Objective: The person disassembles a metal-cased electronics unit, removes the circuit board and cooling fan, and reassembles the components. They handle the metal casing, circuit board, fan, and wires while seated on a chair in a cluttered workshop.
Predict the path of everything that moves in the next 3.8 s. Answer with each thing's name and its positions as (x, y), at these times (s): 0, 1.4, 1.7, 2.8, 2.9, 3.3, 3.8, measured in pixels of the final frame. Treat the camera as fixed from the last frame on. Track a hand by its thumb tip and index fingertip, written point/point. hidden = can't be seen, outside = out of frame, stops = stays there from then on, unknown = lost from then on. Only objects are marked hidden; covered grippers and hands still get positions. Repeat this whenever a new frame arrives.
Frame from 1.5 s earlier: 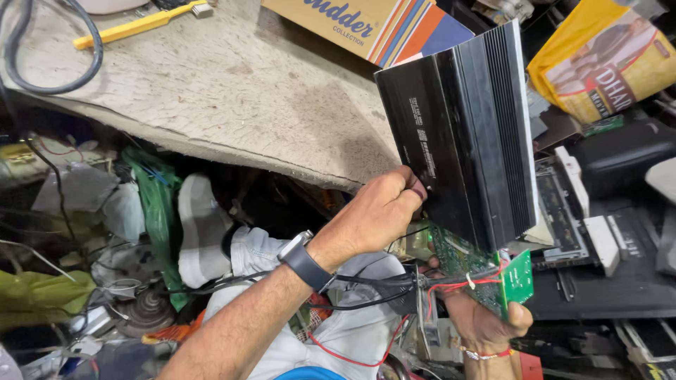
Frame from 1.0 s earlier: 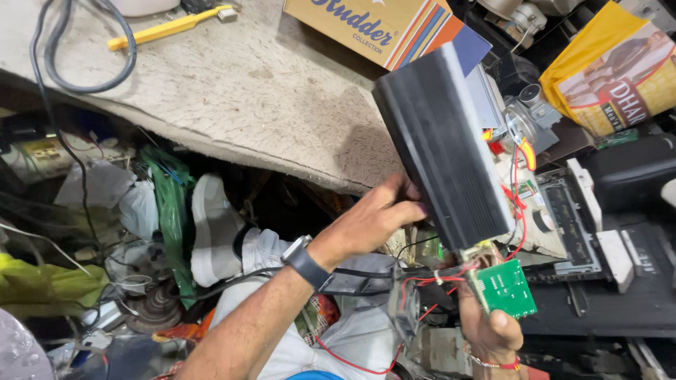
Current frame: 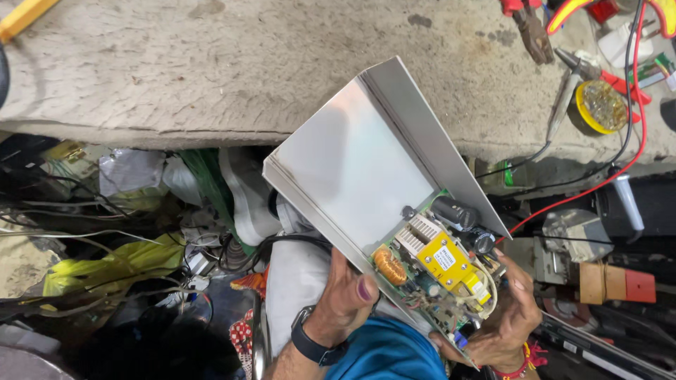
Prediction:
black and silver metal casing: (364, 179) (370, 228) (370, 235) (352, 245) (339, 247) (332, 250) (326, 238)
green circuit board with yellow parts: (444, 269) (431, 359) (426, 366) (412, 347) (406, 345) (401, 340) (411, 309)
left hand: (365, 285)/(366, 217) (377, 362)/(363, 286) (389, 364)/(371, 291) (348, 362)/(343, 287) (337, 357)/(327, 285) (324, 353)/(332, 302) (371, 365)/(352, 281)
right hand: (429, 331)/(516, 279) (421, 298)/(415, 286) (421, 303)/(418, 290) unknown

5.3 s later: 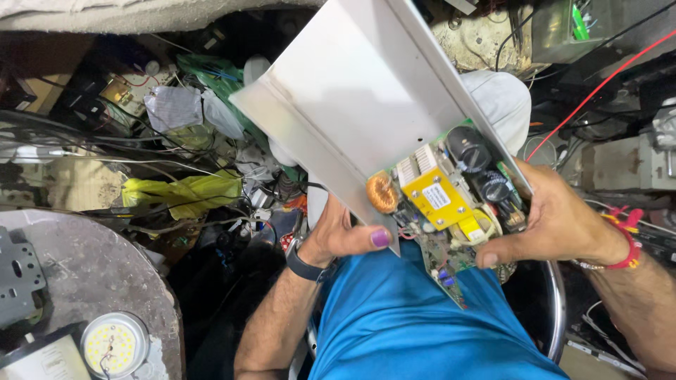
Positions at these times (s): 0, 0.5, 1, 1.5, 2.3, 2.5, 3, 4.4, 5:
black and silver metal casing: (370, 106) (469, 93) (510, 88) (482, 89) (449, 91) (430, 102) (456, 120) (376, 201) (377, 197)
green circuit board with yellow parts: (449, 206) (465, 214) (483, 200) (469, 196) (488, 207) (483, 219) (496, 232) (465, 221) (467, 228)
black end panel with cooling fan: hidden hidden (365, 215) (357, 236) (464, 199) (471, 210) (476, 170) (372, 242) (372, 242)
left hand: (378, 241)/(384, 162) (401, 237)/(424, 153) (366, 228)/(372, 194) (356, 270)/(352, 206) (425, 233)/(438, 109) (430, 187)/(429, 91) (431, 145)/(429, 96) (362, 172)/(361, 153) (357, 175)/(351, 159)
right hand: (484, 263)/(463, 175) (494, 241)/(493, 161) (501, 222)/(509, 150) (480, 216)/(491, 162) (469, 214)/(474, 154) (462, 217)/(460, 160) (511, 220)/(478, 197) (594, 220)/(571, 169) (531, 199)/(519, 181)

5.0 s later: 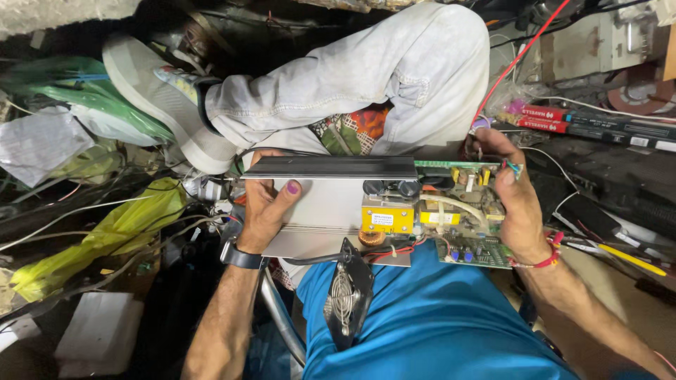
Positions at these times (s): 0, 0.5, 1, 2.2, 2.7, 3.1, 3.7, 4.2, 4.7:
black and silver metal casing: (327, 203) (327, 211) (276, 221) (297, 223) (302, 221) (301, 222) (290, 220) (307, 217) (312, 218)
green circuit board with yellow parts: (438, 214) (435, 224) (409, 228) (407, 210) (410, 207) (407, 211) (412, 207) (419, 203) (420, 203)
black vented end panel with cord: hidden hidden (512, 198) (493, 196) (500, 176) (492, 180) (504, 129) (485, 114) (474, 116)
left hand: (295, 189)/(282, 162) (308, 188)/(287, 172) (255, 199)/(239, 183) (266, 203)/(255, 196) (275, 198)/(258, 189) (273, 200)/(255, 192) (266, 197)/(250, 195) (286, 202)/(263, 186) (289, 205)/(267, 189)
right hand: (506, 173)/(483, 139) (501, 221)/(471, 162) (503, 176)/(477, 155) (517, 191)/(468, 185) (548, 164)/(485, 150) (530, 167)/(469, 145) (509, 151)/(520, 116) (468, 178)/(449, 144) (466, 157)/(459, 156)

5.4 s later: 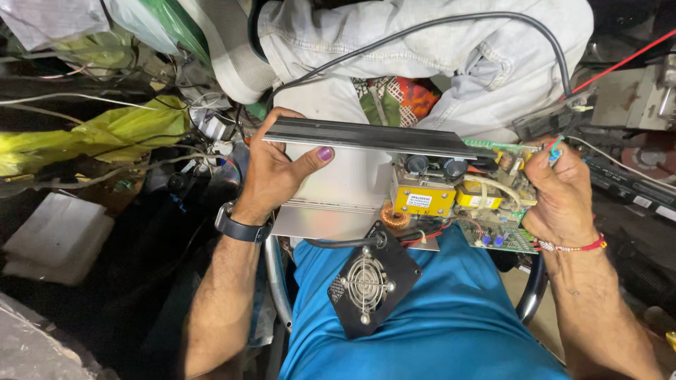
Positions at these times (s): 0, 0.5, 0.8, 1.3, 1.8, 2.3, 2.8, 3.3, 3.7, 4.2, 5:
black and silver metal casing: (354, 174) (361, 177) (392, 184) (420, 201) (396, 207) (370, 220) (363, 161) (369, 155) (369, 160) (385, 156) (314, 140)
green circuit board with yellow parts: (470, 195) (478, 205) (523, 192) (549, 195) (485, 205) (563, 188) (477, 190) (478, 189) (474, 190) (513, 190) (420, 257)
black vented end panel with cord: (555, 116) hidden hidden hidden hidden hidden hidden hidden hidden (612, 84) (543, 159)
left hand: (329, 151)/(309, 128) (309, 161)/(303, 124) (356, 190)/(348, 108) (361, 222)/(366, 98) (329, 188)/(373, 100) (280, 176)/(338, 98) (322, 101)/(343, 69) (321, 100)/(335, 62) (332, 109)/(350, 78) (351, 138)/(326, 79) (315, 95)/(319, 84)
right hand: (545, 153)/(529, 156) (609, 177)/(543, 164) (633, 150)/(540, 148) (610, 150)/(541, 156) (593, 158)/(549, 166) (593, 178)/(558, 185) (565, 137)/(511, 131) (554, 143)/(519, 147) (538, 141)/(506, 152) (619, 125)/(573, 141) (465, 328)/(441, 206)

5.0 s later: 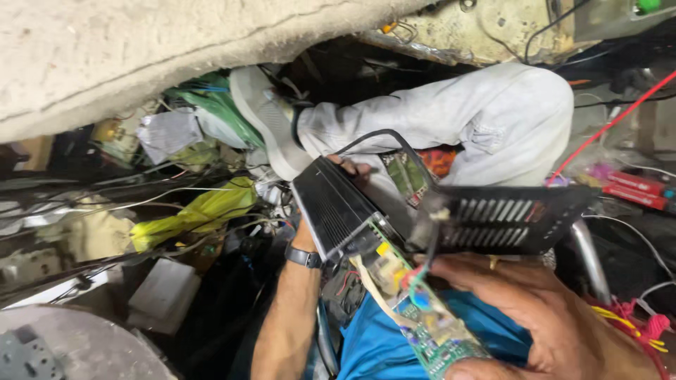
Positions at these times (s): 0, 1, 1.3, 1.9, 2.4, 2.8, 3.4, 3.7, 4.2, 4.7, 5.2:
black and silver metal casing: (338, 206) (320, 149) (323, 139) (357, 131) (365, 125) (355, 135) (332, 152) (328, 144) (357, 179) (405, 195) (424, 209)
green circuit board with yellow parts: (412, 306) (307, 261) (308, 252) (339, 284) (324, 282) (320, 276) (306, 290) (333, 256) (337, 161) (479, 231) (521, 227)
black end panel with cooling fan: hidden (256, 345) (263, 339) (247, 348) (242, 356) (241, 353) (244, 367) (280, 345) (313, 251) (364, 305) (396, 289)
black vented end panel with cord: (507, 220) (322, 151) (327, 152) (333, 167) (295, 189) (318, 177) (353, 150) (373, 135) (461, 130) (522, 127) (560, 149)
left hand: (336, 171)/(340, 161) (344, 183)/(349, 181) (351, 186)/(355, 185) (365, 189)/(363, 189) (371, 189)/(367, 189) (365, 190)/(360, 191) (326, 164)/(327, 176) (325, 165)/(313, 143) (355, 154)/(355, 139) (381, 173)/(391, 156) (382, 172)/(420, 152)
right hand: (452, 372)/(429, 262) (351, 265)/(324, 222) (347, 255)/(325, 221) (377, 278)/(306, 206) (335, 250)/(311, 201) (336, 244)/(327, 205) (312, 246)/(315, 213) (367, 222)/(341, 159) (405, 202)/(375, 90) (543, 219)/(494, 212) (598, 211)/(569, 214)

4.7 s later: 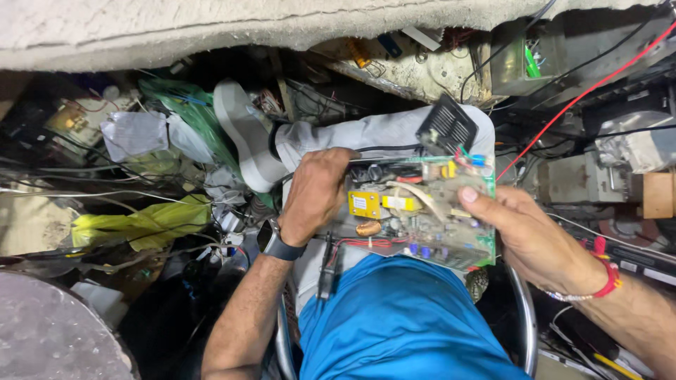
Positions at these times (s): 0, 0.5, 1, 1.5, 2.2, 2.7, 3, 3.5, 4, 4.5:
black and silver metal casing: (364, 190) (380, 208) (369, 208) (365, 205) (353, 207) (353, 206) (337, 202) (299, 168) (303, 168) (326, 171)
green circuit board with yellow parts: (423, 209) (455, 219) (481, 225) (474, 227) (450, 237) (450, 239) (473, 239) (493, 243) (486, 225) (487, 239)
black end panel with cooling fan: (328, 271) (357, 276) (362, 279) (356, 280) (347, 286) (348, 286) (357, 282) (371, 275) (366, 269) (371, 277)
black vented end panel with cord: (448, 127) (478, 155) (490, 142) (484, 146) (476, 164) (486, 172) (501, 179) hidden hidden hidden
left hand: (345, 171)/(353, 155) (345, 176)/(376, 159) (339, 173)/(367, 155) (356, 177)/(383, 156) (350, 198)/(341, 170) (346, 195)/(343, 174) (312, 189)/(310, 175) (249, 159)/(251, 150) (302, 210)/(276, 196) (289, 162)/(287, 172)
right hand: (465, 191)/(433, 197) (505, 199)/(488, 207) (534, 205)/(525, 218) (527, 210)/(524, 234) (500, 219)/(495, 241) (504, 229)/(486, 222) (532, 230)/(510, 223) (556, 230)/(529, 225) (542, 213)/(518, 209) (540, 226)/(514, 217)

